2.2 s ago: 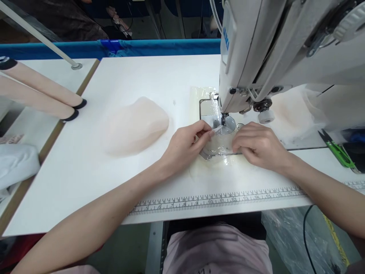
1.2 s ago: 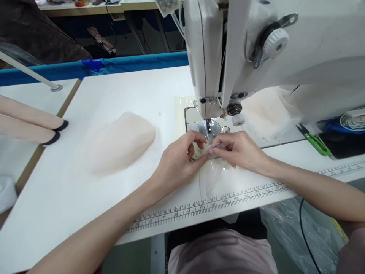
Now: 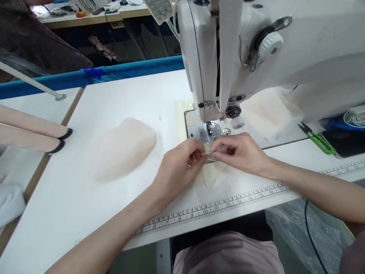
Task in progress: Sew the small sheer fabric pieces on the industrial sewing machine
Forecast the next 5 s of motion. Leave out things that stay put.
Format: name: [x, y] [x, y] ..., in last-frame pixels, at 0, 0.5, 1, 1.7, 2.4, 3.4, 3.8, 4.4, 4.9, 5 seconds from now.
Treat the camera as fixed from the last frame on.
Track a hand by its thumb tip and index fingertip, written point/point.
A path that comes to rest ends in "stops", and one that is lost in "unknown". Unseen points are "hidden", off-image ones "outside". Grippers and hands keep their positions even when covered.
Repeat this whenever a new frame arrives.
sheer pale fabric piece: [212, 166] [208, 166] [209, 165] [211, 165] [212, 170] [216, 157] [219, 155] [217, 154] [214, 150] [214, 150]
left hand: [205, 155]/[203, 156] [203, 153]/[203, 156] [204, 155]/[206, 156] [205, 157]/[208, 157] [208, 158]/[210, 160] [215, 164]/[219, 158] [216, 164]/[221, 155] [215, 161]/[215, 151] [214, 159]/[213, 147] [215, 160]/[213, 147]
right hand: [212, 154]/[212, 155] [216, 155]/[209, 151] [217, 156]/[211, 154] [215, 158]/[211, 155] [222, 158]/[218, 166] [220, 142]/[220, 145] [215, 135]/[220, 133] [229, 120]/[232, 124] [215, 143]/[214, 135] [216, 142]/[215, 135]

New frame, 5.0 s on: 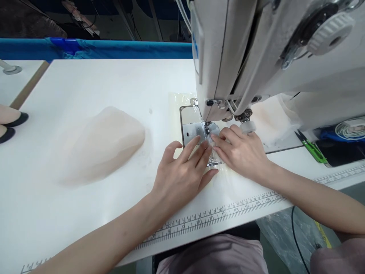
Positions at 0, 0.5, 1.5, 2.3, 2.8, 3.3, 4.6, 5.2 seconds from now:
sheer pale fabric piece: [212, 154] [211, 150] [213, 147] [215, 143] [216, 141] [210, 145] [209, 141] [208, 140]
left hand: [214, 165]/[212, 150] [216, 161]/[213, 144] [212, 158]/[215, 143] [209, 145]/[215, 143] [210, 138]/[214, 145] [210, 166]/[215, 151] [211, 166]/[213, 146] [210, 161]/[210, 142]
right hand: [215, 145]/[214, 136] [216, 141]/[214, 131] [219, 151]/[217, 145] [223, 142]/[217, 147] [223, 141]/[217, 142] [221, 149]/[218, 153] [213, 154]/[213, 144] [213, 151]/[213, 142]

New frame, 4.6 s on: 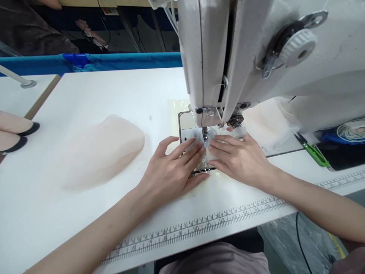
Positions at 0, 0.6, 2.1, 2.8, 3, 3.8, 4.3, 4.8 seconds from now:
left hand: [208, 171]/[210, 151] [207, 166]/[207, 147] [198, 161]/[200, 139] [207, 161]/[206, 146] [212, 170]/[208, 148] [216, 171]/[209, 146] [201, 163]/[207, 155] [202, 167]/[207, 154]
right hand: [210, 159]/[210, 149] [210, 155]/[211, 147] [235, 138]/[222, 138] [221, 154]/[212, 155] [223, 149]/[213, 150] [224, 147]/[213, 143] [218, 150]/[209, 152] [214, 158]/[211, 157]

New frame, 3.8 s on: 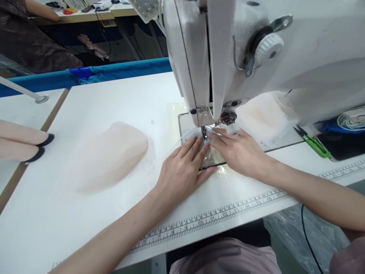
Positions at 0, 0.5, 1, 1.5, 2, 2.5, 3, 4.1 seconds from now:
sheer pale fabric piece: [203, 142] [203, 143] [203, 144] [202, 145] [203, 145] [203, 143] [201, 139] [112, 226]
left hand: [217, 168]/[208, 144] [201, 161]/[207, 153] [203, 164]/[207, 152] [202, 161]/[206, 149] [205, 163]/[207, 150] [205, 164]/[205, 151] [203, 153]/[202, 138] [94, 215]/[117, 200]
right hand: [222, 144]/[212, 142] [217, 147]/[209, 150] [213, 155]/[211, 155] [213, 155]/[210, 153] [218, 145]/[209, 145] [223, 143]/[212, 147] [222, 141]/[211, 141] [95, 220]/[123, 206]

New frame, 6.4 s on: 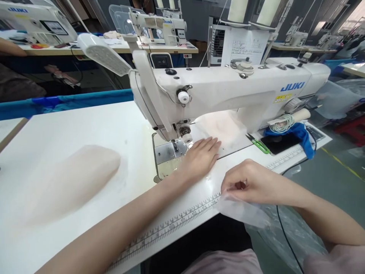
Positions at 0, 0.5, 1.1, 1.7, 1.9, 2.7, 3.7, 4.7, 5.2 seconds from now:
sheer pale fabric piece: [242, 210] [186, 221] [182, 178] [180, 179] [180, 180] [179, 185] [185, 174] [182, 172] [181, 170]
left hand: [219, 154]/[220, 146] [175, 189]/[181, 183] [176, 168]/[174, 167] [172, 168]/[175, 169] [173, 169]/[175, 170] [172, 173]/[179, 171] [179, 177]/[182, 167] [178, 173]/[179, 165] [179, 173]/[180, 164]
right hand: [225, 197]/[230, 203] [176, 200]/[199, 201] [181, 167]/[181, 168] [181, 169]/[178, 166] [181, 169]/[179, 168] [184, 177]/[185, 188] [180, 158]/[178, 154] [190, 140]/[193, 140] [177, 154]/[178, 156]

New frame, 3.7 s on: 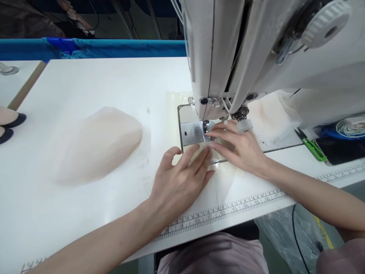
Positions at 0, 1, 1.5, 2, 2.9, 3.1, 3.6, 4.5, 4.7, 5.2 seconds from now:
sheer pale fabric piece: [216, 164] [213, 161] [210, 156] [210, 156] [210, 151] [210, 150] [210, 148] [210, 152] [213, 145] [209, 140]
left hand: [210, 167]/[214, 155] [209, 161]/[209, 150] [210, 162]/[210, 150] [210, 161]/[210, 149] [207, 156]/[211, 142] [206, 155]/[210, 141] [206, 153]/[210, 141] [189, 159]/[200, 166] [200, 146]/[201, 150] [209, 148]/[195, 163]
right hand: [212, 143]/[207, 136] [227, 122]/[230, 122] [207, 136]/[208, 138] [224, 122]/[225, 123] [218, 143]/[216, 140] [217, 142]/[217, 139] [218, 142]/[215, 136] [220, 157]/[215, 154] [224, 144]/[214, 146] [222, 139]/[213, 140]

